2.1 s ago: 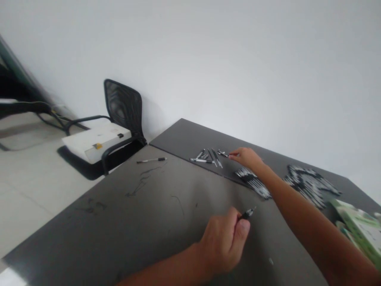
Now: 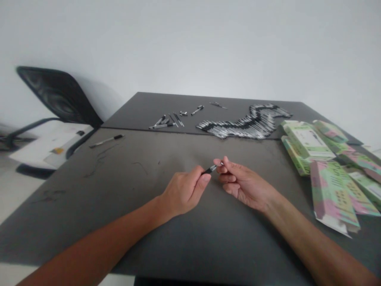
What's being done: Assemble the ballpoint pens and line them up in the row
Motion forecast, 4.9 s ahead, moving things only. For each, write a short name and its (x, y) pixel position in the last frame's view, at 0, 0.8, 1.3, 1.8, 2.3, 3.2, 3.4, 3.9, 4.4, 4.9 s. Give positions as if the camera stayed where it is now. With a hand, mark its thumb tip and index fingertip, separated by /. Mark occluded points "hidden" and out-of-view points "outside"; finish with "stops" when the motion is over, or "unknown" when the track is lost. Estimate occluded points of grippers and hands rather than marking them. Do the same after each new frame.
ballpoint pen with black grip: (209, 171) (216, 177) (215, 178) (214, 177) (216, 181) (213, 183) (215, 185) stops
silver cone pen tip: (222, 163) (226, 168) (225, 172) (220, 175) (222, 178) (218, 177) (221, 181) stops
left hand: (207, 175)/(203, 184) (211, 182)/(206, 192) (212, 183)/(205, 194) (213, 183)/(205, 195) (217, 187)/(214, 199) (218, 192)/(213, 210) (219, 193)/(213, 211) (218, 193)/(214, 211) (219, 193)/(215, 211) (218, 192)/(215, 208)
right hand: (224, 158)/(216, 162) (229, 167)/(226, 160) (226, 171)/(225, 164) (221, 171)/(214, 167) (228, 178)/(210, 170) (229, 177)/(205, 172) (224, 183)/(213, 179) (224, 187)/(206, 181) (223, 184)/(209, 180) (219, 182)/(208, 178)

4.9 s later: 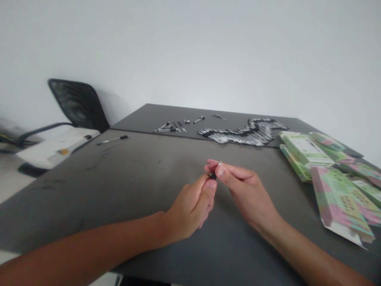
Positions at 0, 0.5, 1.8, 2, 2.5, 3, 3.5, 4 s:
ballpoint pen with black grip: (214, 176) (213, 172) (206, 163) (199, 155) (186, 142) (181, 141) (183, 141) (185, 143)
silver cone pen tip: (220, 165) (217, 164) (210, 155) (203, 149) (188, 137) (182, 136) (184, 136) (186, 138)
left hand: (216, 180)/(213, 200) (214, 176)/(211, 199) (205, 168)/(202, 184) (197, 158)/(196, 173) (182, 145)/(189, 157) (179, 142)/(184, 157) (180, 142)/(187, 156) (181, 144)/(189, 156)
right hand: (217, 168)/(207, 167) (217, 169)/(211, 163) (223, 158)/(225, 146) (234, 147)/(239, 157) (195, 117)/(193, 118) (191, 123)/(192, 120) (190, 123)/(190, 120) (187, 121)/(188, 122)

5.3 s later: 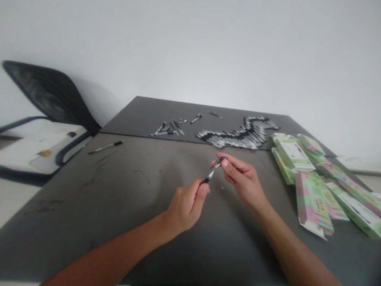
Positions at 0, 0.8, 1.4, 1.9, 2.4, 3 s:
clear pen cap with black clip: (217, 163) (215, 167) (214, 170) (211, 172) (209, 171) (205, 166)
left hand: (205, 186)/(208, 193) (207, 189)/(208, 199) (206, 187)/(208, 197) (206, 183)/(208, 190) (205, 183)/(207, 190) (201, 176)/(202, 192)
right hand: (222, 163)/(216, 154) (218, 168)/(212, 160) (217, 170)/(211, 161) (215, 171)/(206, 165) (213, 172)/(203, 166) (205, 179)/(197, 172)

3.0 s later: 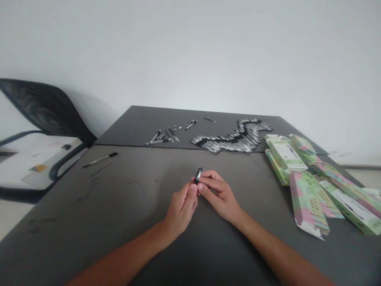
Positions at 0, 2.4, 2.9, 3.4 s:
ballpoint pen with black grip: (196, 182) (269, 120) (270, 119) hidden
right hand: (199, 186)/(191, 179) (265, 119)/(267, 117) (268, 114)/(270, 111) (273, 91)/(273, 84)

